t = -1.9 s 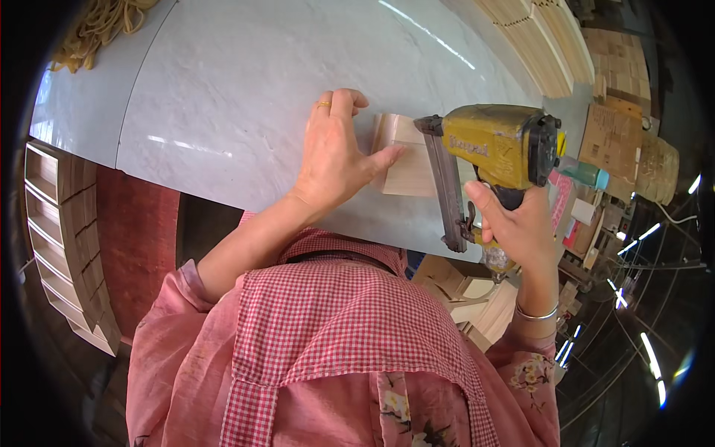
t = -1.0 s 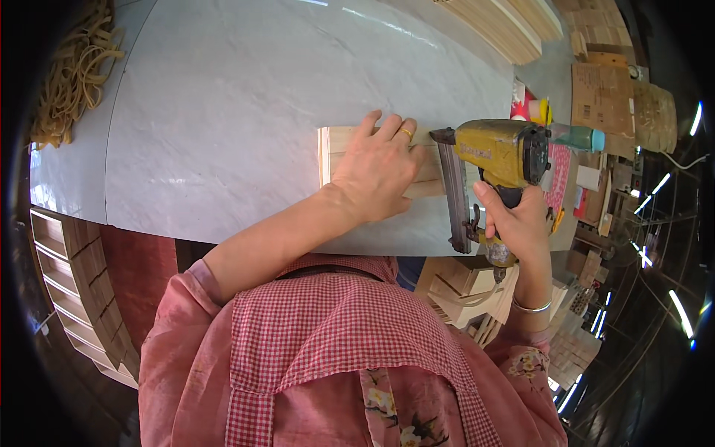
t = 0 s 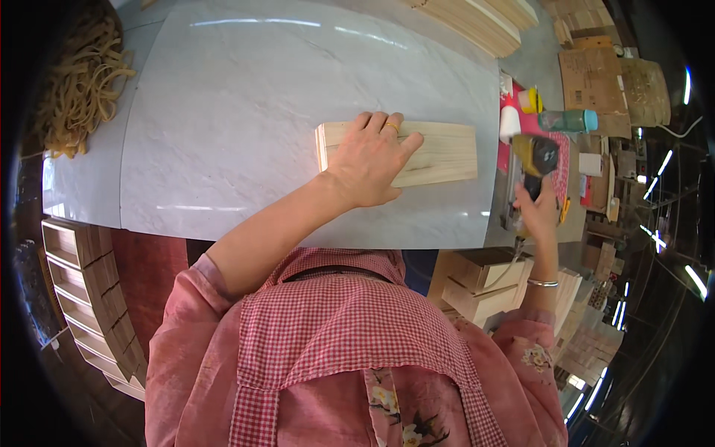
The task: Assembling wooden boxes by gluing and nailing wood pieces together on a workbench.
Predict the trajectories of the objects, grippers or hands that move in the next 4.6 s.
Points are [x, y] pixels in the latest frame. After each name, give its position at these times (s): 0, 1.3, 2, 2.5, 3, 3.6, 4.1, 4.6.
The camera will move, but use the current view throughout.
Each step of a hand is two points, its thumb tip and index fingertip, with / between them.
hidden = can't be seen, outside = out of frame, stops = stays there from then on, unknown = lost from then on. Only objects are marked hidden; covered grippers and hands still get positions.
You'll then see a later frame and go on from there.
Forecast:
open wooden box: [397, 154] [331, 109] [337, 113] [332, 115] [336, 107] [325, 93] [316, 94] [310, 103]
yellow pneumatic nail gun: [532, 168] [516, 207] [516, 207] [516, 207] [516, 207] [512, 201] [538, 197] [467, 191]
translucent air hose: [497, 279] [505, 296] hidden hidden hidden hidden hidden hidden
left hand: [397, 178]/[406, 135] [354, 200]/[370, 151] [348, 199]/[363, 152] [332, 196]/[365, 146] [340, 191]/[368, 138] [346, 175]/[356, 116] stops
right hand: [517, 185]/[523, 179] [367, 154]/[363, 162] [361, 172]/[363, 170] [361, 196]/[361, 184] [364, 190]/[364, 181] [509, 208]/[524, 205] [519, 210]/[523, 207] [453, 222]/[455, 198]

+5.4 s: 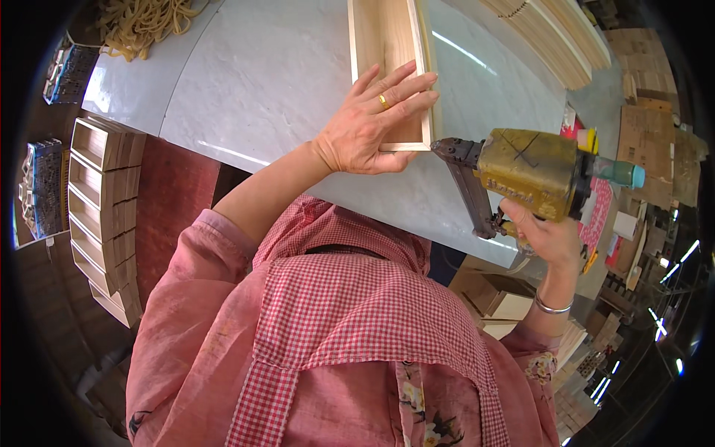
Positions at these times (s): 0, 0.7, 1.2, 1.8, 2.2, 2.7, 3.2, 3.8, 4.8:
open wooden box: [392, 69] [425, 44] [401, 91] [407, 110] [410, 106] [351, 110] [296, 79] [286, 92] [346, 89]
yellow pneumatic nail gun: [523, 181] [592, 215] [682, 148] hidden [697, 148] [629, 219] [554, 235] [546, 230] [552, 256]
left hand: [408, 153]/[434, 97] [457, 8]/[413, 26] outside/[432, 25] [488, 23]/[432, 47] [488, 25]/[432, 49] outside/[368, 36] [223, 30]/[217, 63] [167, 99]/[176, 114] [310, 136]/[299, 116]
right hand: [504, 218]/[512, 197] [559, 230]/[582, 206] [628, 170]/[650, 121] [642, 198]/[660, 130] [641, 186]/[663, 118] [594, 231]/[625, 194] [548, 255]/[562, 240] [536, 245]/[552, 238] [370, 145]/[379, 125]

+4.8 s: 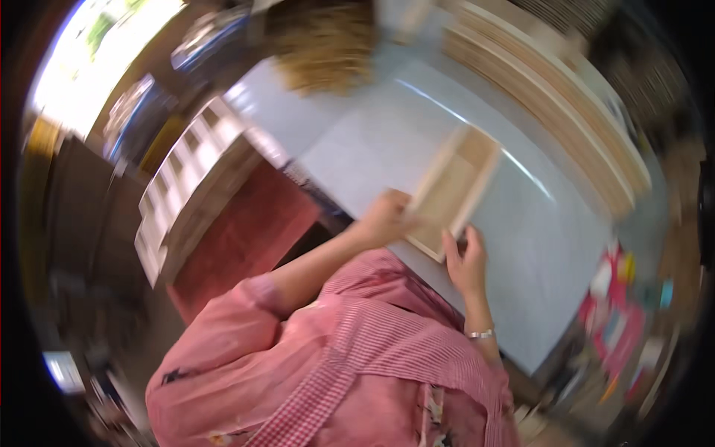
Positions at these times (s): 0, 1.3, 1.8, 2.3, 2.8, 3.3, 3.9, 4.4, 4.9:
open wooden box: [452, 192] [146, 248] [157, 232] [146, 235] hidden hidden hidden hidden hidden
grooved wooden strip: hidden hidden hidden [552, 99] [552, 99] [552, 99] [555, 115] [546, 120] [520, 188]
left hand: [413, 219]/[409, 202] [151, 272]/[148, 270] [159, 255]/[157, 255] [163, 256]/[161, 256] [296, 200]/[295, 185] [378, 213]/[385, 200] [375, 221]/[382, 205] [495, 105]/[483, 116] [468, 131]/[472, 138]
right hand: [453, 240]/[463, 228] [475, 246]/[484, 232] [474, 245]/[482, 230] [431, 260]/[452, 244] [516, 251]/[532, 239] [620, 214]/[620, 221] [628, 197]/[625, 215] [635, 225]/[623, 239] [596, 304]/[599, 310]

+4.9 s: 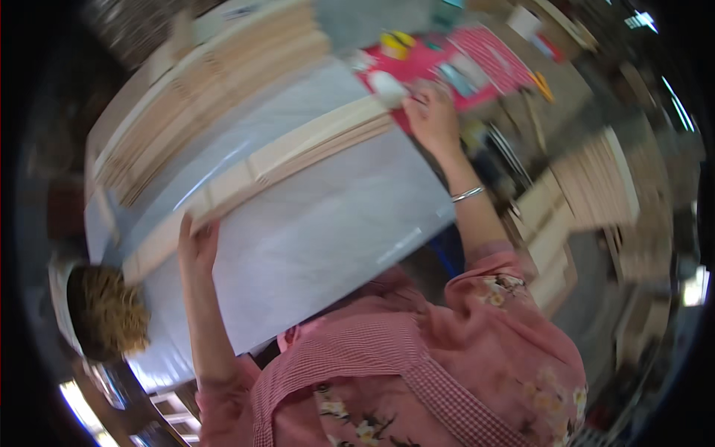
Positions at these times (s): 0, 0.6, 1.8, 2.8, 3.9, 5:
yellow pneumatic nail gun: [489, 154] [498, 146] [467, 141] [456, 138] stops
translucent air hose: hidden [541, 226] [539, 220] [443, 238] [415, 261] [445, 270]
grooved wooden strip: [263, 162] [280, 175] [310, 212] [315, 220] [315, 220] [256, 218]
left hand: [190, 215]/[199, 209] [221, 238]/[236, 240] [243, 284]/[240, 264] [430, 251]/[437, 254] [428, 270]/[431, 264] [197, 280]/[184, 257]
right hand: [410, 103]/[423, 97] [483, 150]/[489, 140] [452, 152]/[460, 136] [426, 246]/[431, 228] [449, 305]/[450, 299] [365, 162]/[347, 147]

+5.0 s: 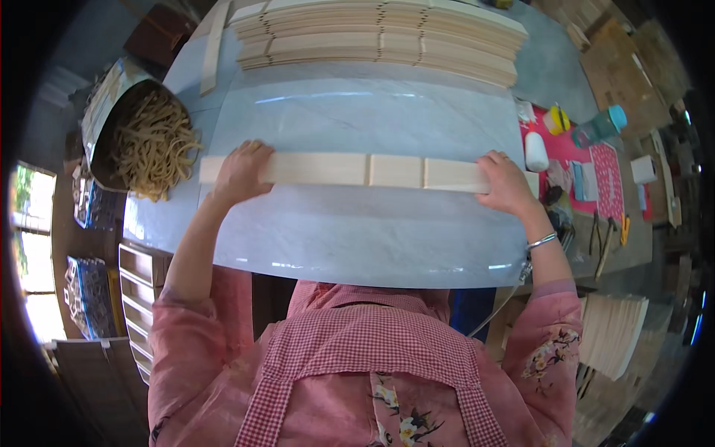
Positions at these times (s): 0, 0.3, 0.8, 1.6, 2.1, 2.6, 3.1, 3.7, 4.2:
grooved wooden strip: [366, 170] [360, 165] [363, 207] [373, 203] [368, 227] [369, 227] [372, 231] [372, 238] [372, 238]
left hand: [268, 180]/[273, 153] [269, 177]/[272, 147] [268, 214]/[271, 183] [273, 220]/[263, 191] [261, 240]/[260, 216] [235, 221]/[224, 200] [230, 218]/[207, 205] [224, 185]/[211, 176] [223, 189]/[209, 182]
right hand: [484, 195]/[481, 174] [489, 194]/[487, 170] [483, 240]/[482, 210] [468, 232]/[479, 206] [472, 256]/[482, 240] [541, 237]/[552, 231] [518, 231]/[523, 227] [522, 202]/[525, 200] [521, 205]/[523, 205]

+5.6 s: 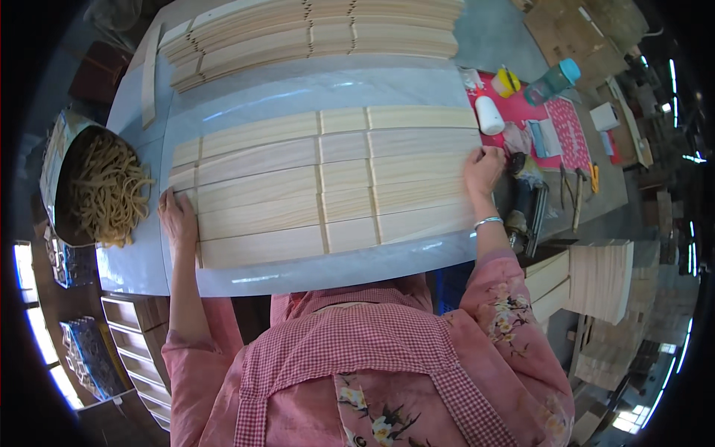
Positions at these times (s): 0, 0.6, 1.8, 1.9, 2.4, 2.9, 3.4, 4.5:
grooved wooden strip: [340, 236] [340, 236] [340, 236] [340, 236] [340, 236] [340, 236] [332, 232] [317, 237]
grooved wooden strip: [335, 148] [335, 145] [324, 153] [326, 154] [321, 144] stops
left hand: [183, 196]/[172, 189] [179, 197]/[169, 191] [190, 166]/[178, 159] [190, 165]/[179, 158] [179, 193]/[167, 187] [181, 218]/[170, 214] [180, 234]/[165, 227] [266, 265]/[248, 225]
right hand: [480, 151]/[481, 152] [473, 151]/[477, 153] [470, 133]/[474, 132] [470, 131]/[474, 130] [483, 151]/[490, 145] [484, 174]/[491, 171] [489, 185]/[496, 182] [446, 237]/[456, 206]

